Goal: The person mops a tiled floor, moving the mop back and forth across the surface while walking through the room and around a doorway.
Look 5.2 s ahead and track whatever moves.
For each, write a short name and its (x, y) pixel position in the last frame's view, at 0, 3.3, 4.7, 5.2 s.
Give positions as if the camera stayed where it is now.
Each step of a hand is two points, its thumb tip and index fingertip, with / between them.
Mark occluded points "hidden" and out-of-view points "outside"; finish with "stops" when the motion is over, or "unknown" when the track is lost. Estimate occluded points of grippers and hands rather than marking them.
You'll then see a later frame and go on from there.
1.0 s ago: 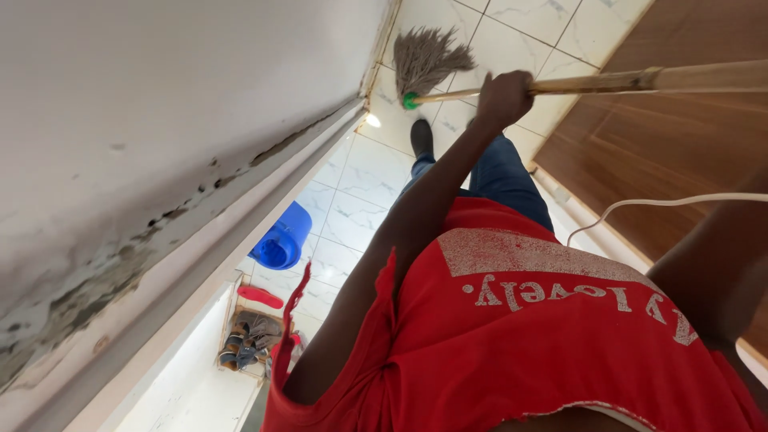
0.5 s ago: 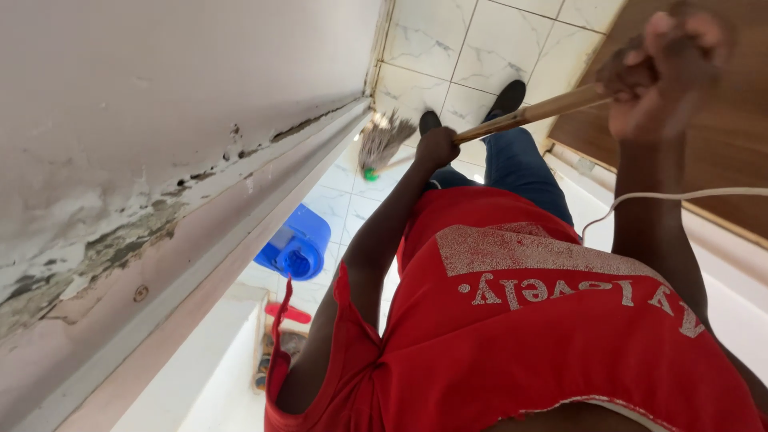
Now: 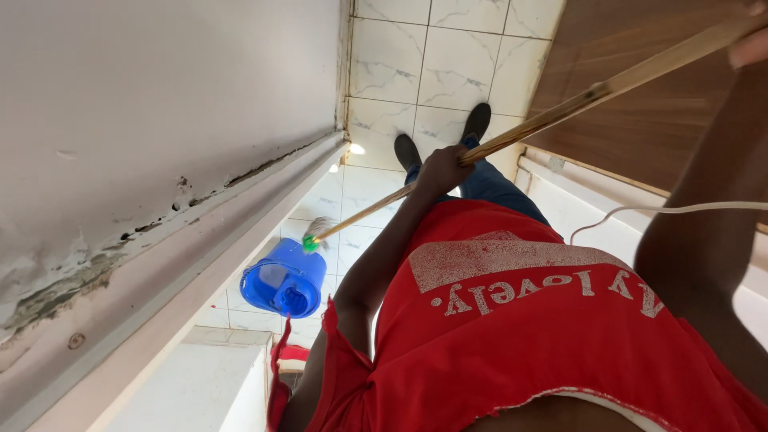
string mop with wooden handle: (478, 154) (493, 92) (571, 211) (544, 230)
left hand: (473, 168)/(468, 161) (488, 87)/(480, 87) (572, 208)/(566, 203) (536, 233)/(532, 225)
right hand: (647, 20)/(634, 50) outside/(712, 40) unknown

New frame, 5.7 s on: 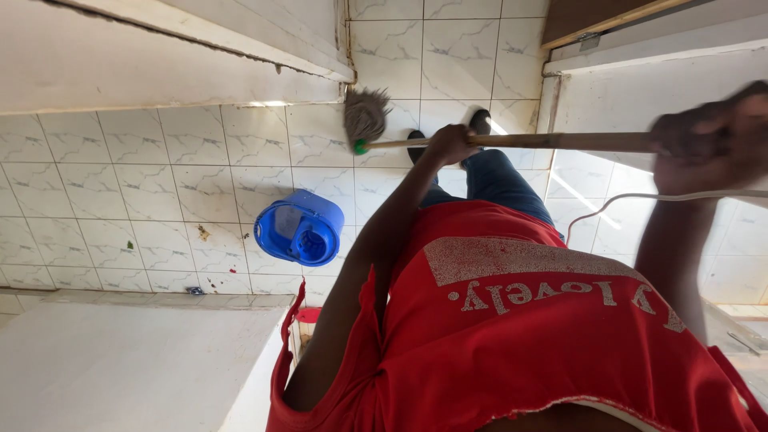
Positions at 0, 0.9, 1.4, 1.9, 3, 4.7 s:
string mop with wooden handle: (482, 140) (431, 188) (490, 183) (608, 131) (510, 138) (550, 30)
left hand: (477, 150)/(470, 144) (428, 192)/(420, 184) (554, 213)/(543, 205) (592, 133)/(583, 128) (504, 144)/(495, 143) (546, 17)/(540, 18)
right hand: (748, 126)/(704, 129) (731, 111)/(706, 124) unknown

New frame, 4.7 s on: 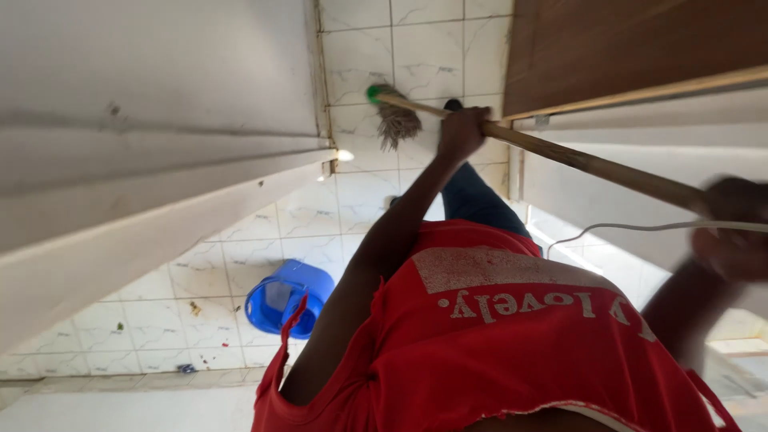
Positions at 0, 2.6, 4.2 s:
string mop with wooden handle: (497, 131) outside outside
left hand: (492, 121)/(487, 122) outside outside

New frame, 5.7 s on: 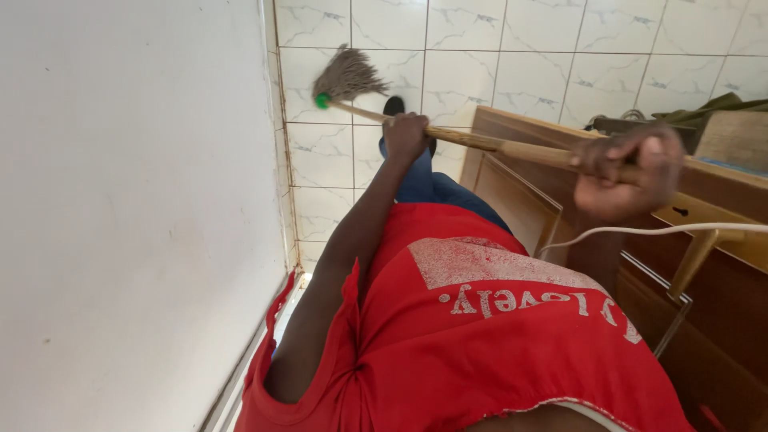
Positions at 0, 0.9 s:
string mop with wooden handle: (442, 133) outside
left hand: (431, 136)/(426, 127) (500, 4)/(492, 2)
right hand: (658, 148)/(626, 156) (626, 11)/(588, 48)

